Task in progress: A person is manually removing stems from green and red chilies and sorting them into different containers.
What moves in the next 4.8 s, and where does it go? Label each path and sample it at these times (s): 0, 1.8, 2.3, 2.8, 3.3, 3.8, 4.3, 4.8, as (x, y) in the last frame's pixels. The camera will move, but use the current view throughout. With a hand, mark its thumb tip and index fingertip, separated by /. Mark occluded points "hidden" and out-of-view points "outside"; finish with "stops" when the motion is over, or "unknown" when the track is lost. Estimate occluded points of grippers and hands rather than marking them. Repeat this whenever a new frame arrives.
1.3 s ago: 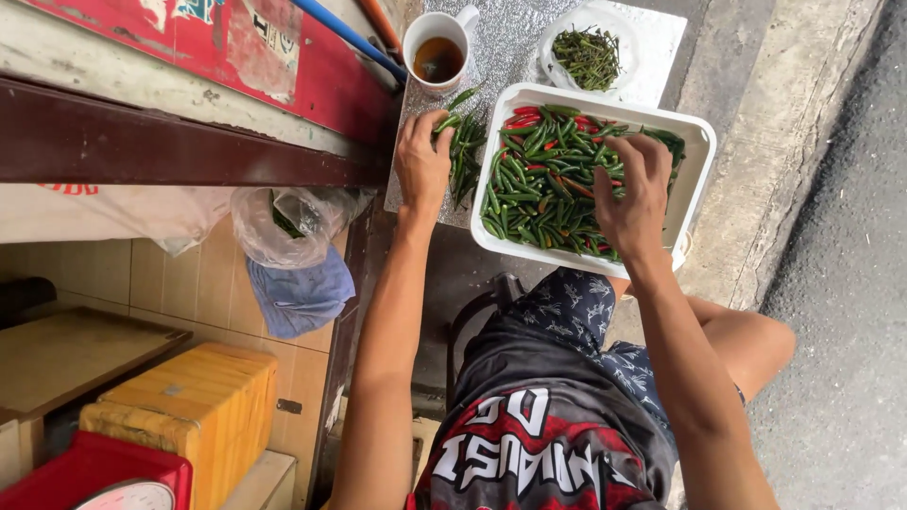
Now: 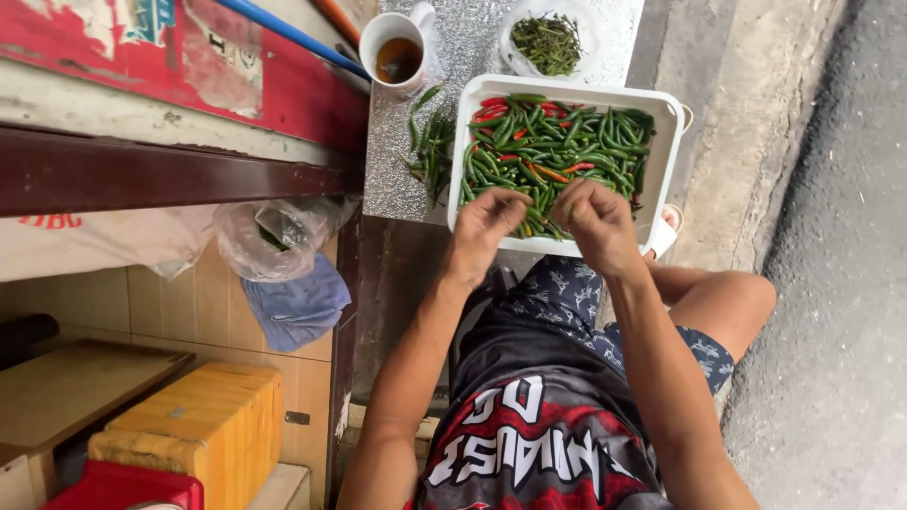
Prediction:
small bunch of green chilies: hidden (400, 141) (522, 219) (667, 312) (737, 301) (720, 300) (726, 316) (654, 258)
left hand: (526, 203)/(531, 193) (410, 141)/(404, 133) unknown
right hand: (572, 202)/(562, 218) (494, 96)/(497, 91) (696, 291)/(694, 271) (784, 303)/(786, 281) (750, 315)/(750, 294) (733, 313)/(716, 314) (769, 343)/(734, 333) (783, 317)/(742, 315)

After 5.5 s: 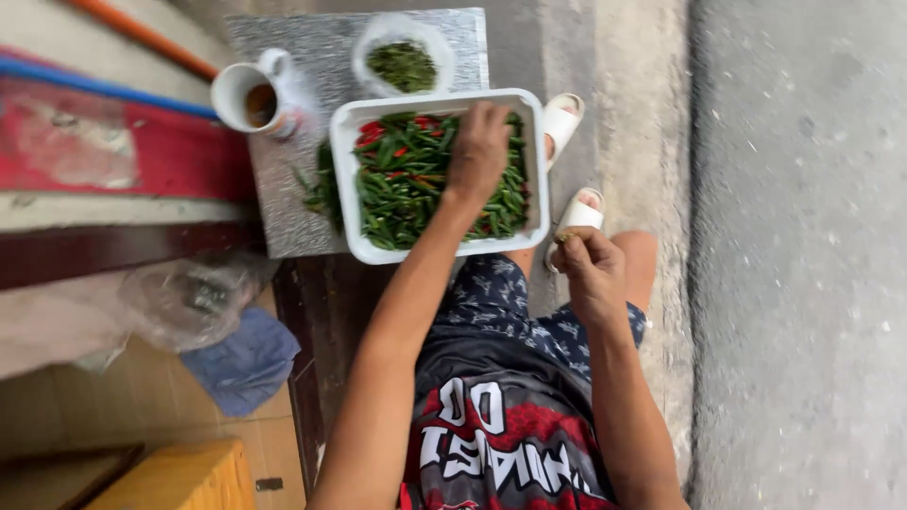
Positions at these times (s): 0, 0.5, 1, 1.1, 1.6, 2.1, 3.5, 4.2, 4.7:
small bunch of green chilies: hidden hidden hidden hidden hidden hidden hidden (296, 212) (418, 251)
left hand: (507, 130)/(508, 113) (328, 251)/(326, 243) (263, 231)/(262, 219) (261, 220)/(260, 208) (200, 466)/(202, 461) outside (320, 200)/(305, 203) (308, 209)/(295, 204) (417, 257)/(413, 243)
right hand: (566, 237)/(556, 236) (436, 81)/(449, 84) (530, 290)/(509, 293) (544, 275)/(528, 274) (608, 160)/(604, 159) unknown

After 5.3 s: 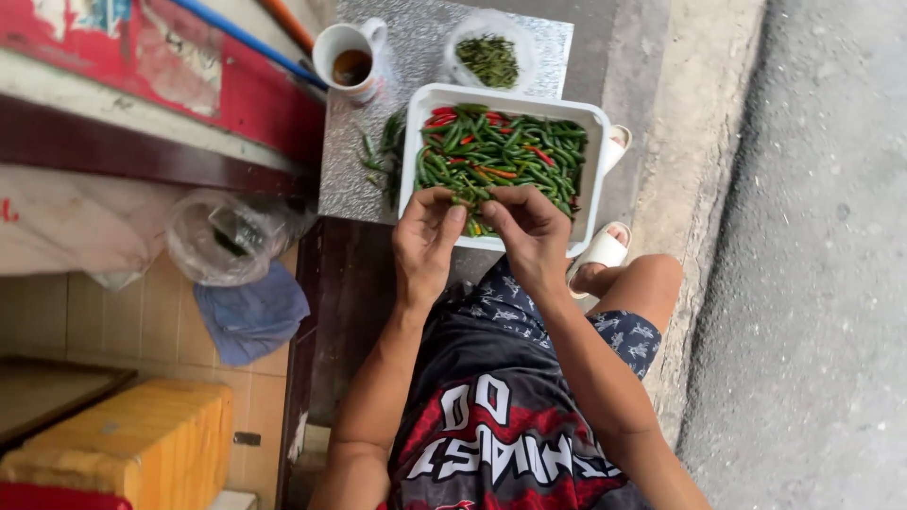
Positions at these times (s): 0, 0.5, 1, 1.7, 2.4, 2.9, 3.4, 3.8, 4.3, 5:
small bunch of green chilies: (465, 205) (308, 256) (297, 268) (309, 273) (354, 309) hidden hidden hidden hidden hidden
small bunch of green chilies: hidden hidden hidden hidden hidden hidden hidden (356, 156) (356, 156) (358, 134)
left hand: (461, 210)/(455, 197) (310, 266)/(320, 253) (298, 277)/(312, 262) (315, 278)/(316, 270) (347, 300)/(359, 295) (482, 190)/(485, 180) (449, 167)/(449, 160) (341, 197)/(344, 189) (380, 161)/(361, 180) (370, 140)/(354, 144)
right hand: (484, 207)/(488, 195) (306, 281)/(322, 276) (290, 277)/(289, 265) (312, 271)/(310, 268) (357, 308)/(371, 319) (528, 254)/(523, 251) (527, 154)/(524, 163) (478, 63)/(483, 34) (551, 191)/(547, 186) (554, 220)/(548, 216)

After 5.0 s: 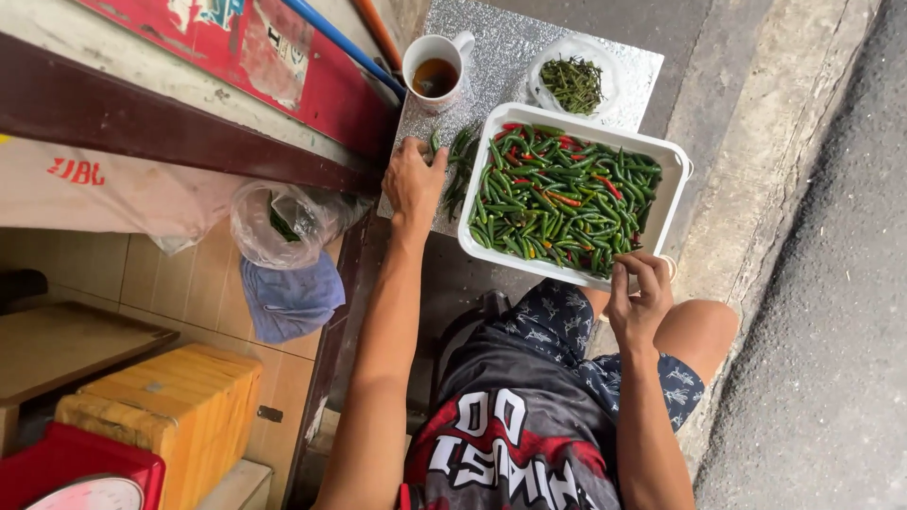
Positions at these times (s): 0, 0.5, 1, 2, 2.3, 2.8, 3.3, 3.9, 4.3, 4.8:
small bunch of green chilies: (432, 144) (435, 151) (562, 243) (604, 265) (616, 258) (628, 247) (638, 255) (633, 273) (608, 252) hidden
left hand: (443, 152)/(427, 153) (438, 154)/(427, 155) (558, 250)/(556, 232) (613, 279)/(610, 261) (630, 267)/(637, 244) (640, 256)/(643, 218) (639, 254)/(632, 246) (638, 269)/(636, 264) (616, 251)/(619, 248) (611, 236)/(619, 218)
right hand: (623, 260)/(618, 256) (624, 263)/(620, 258) (578, 252)/(578, 226) (629, 270)/(627, 254) (642, 265)/(628, 254) (632, 271)/(637, 254) (673, 277)/(668, 254) (651, 282)/(644, 288) (667, 288)/(650, 292) (661, 271)/(662, 268)

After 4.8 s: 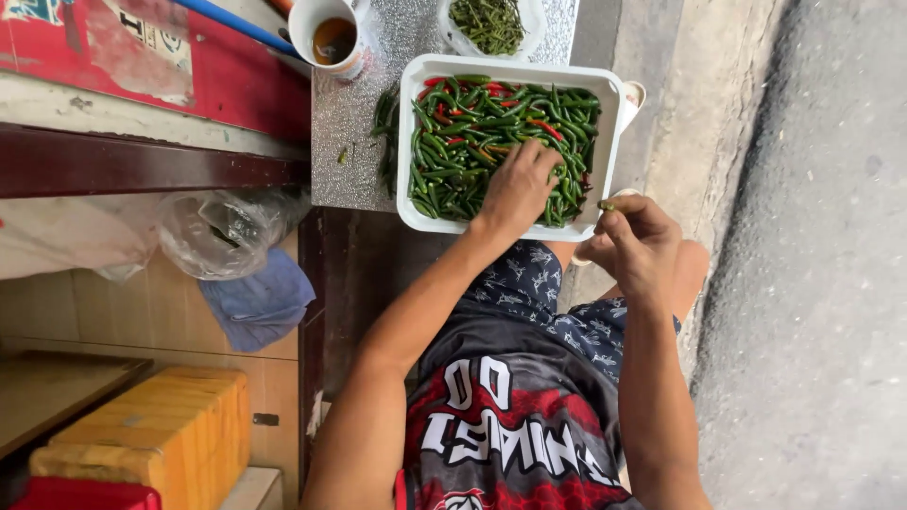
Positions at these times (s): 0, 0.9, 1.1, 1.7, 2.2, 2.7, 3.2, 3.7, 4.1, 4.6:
small bunch of green chilies: hidden hidden (364, 162) (351, 176) (465, 231) (511, 197) (493, 185) (497, 190) (500, 198) (493, 194)
left hand: (553, 179)/(556, 159) (385, 179)/(366, 161) (390, 174)/(377, 151) (365, 190)/(348, 171) (451, 220)/(459, 209) (504, 190)/(507, 172) (493, 191)/(495, 174) (501, 192)/(501, 182) (510, 198)/(506, 189) (497, 193)/(504, 190)
right hand: (601, 208)/(603, 205) (520, 122)/(520, 104) (550, 181)/(553, 163) (483, 218)/(462, 197) (511, 241)/(498, 230) (548, 205)/(548, 191) (510, 204)/(505, 192) (513, 212)/(512, 199) (519, 215)/(511, 209) (546, 223)/(533, 231)

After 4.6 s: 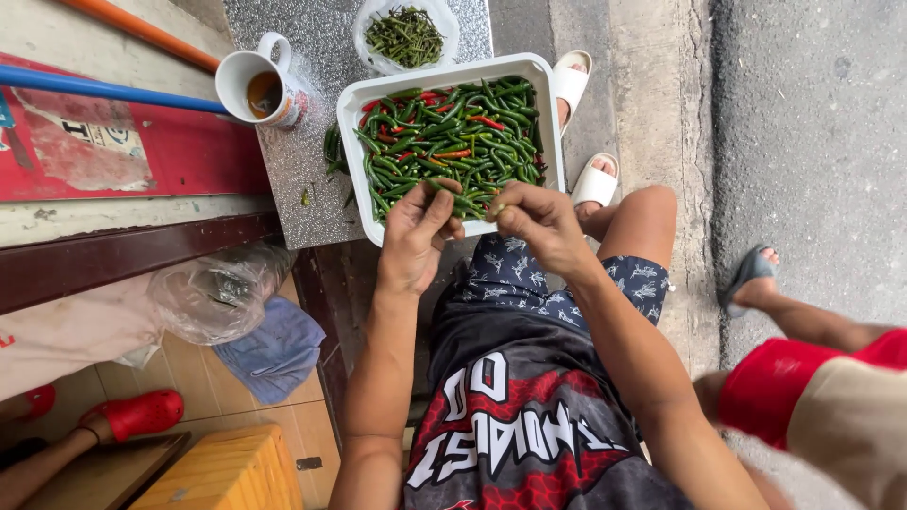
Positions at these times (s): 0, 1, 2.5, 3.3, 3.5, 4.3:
small bunch of green chilies: hidden hidden hidden (528, 236) (541, 231) (590, 178)
left hand: (450, 194)/(458, 189) (301, 202)/(301, 192) (466, 245)/(463, 231) (514, 236)/(511, 223) (532, 236)/(527, 224) (311, 244)/(292, 233)
right hand: (499, 211)/(490, 221) (417, 90)/(414, 65) (518, 268)/(515, 231) (571, 253)/(554, 244) (576, 251)/(563, 244) (601, 189)/(594, 186)

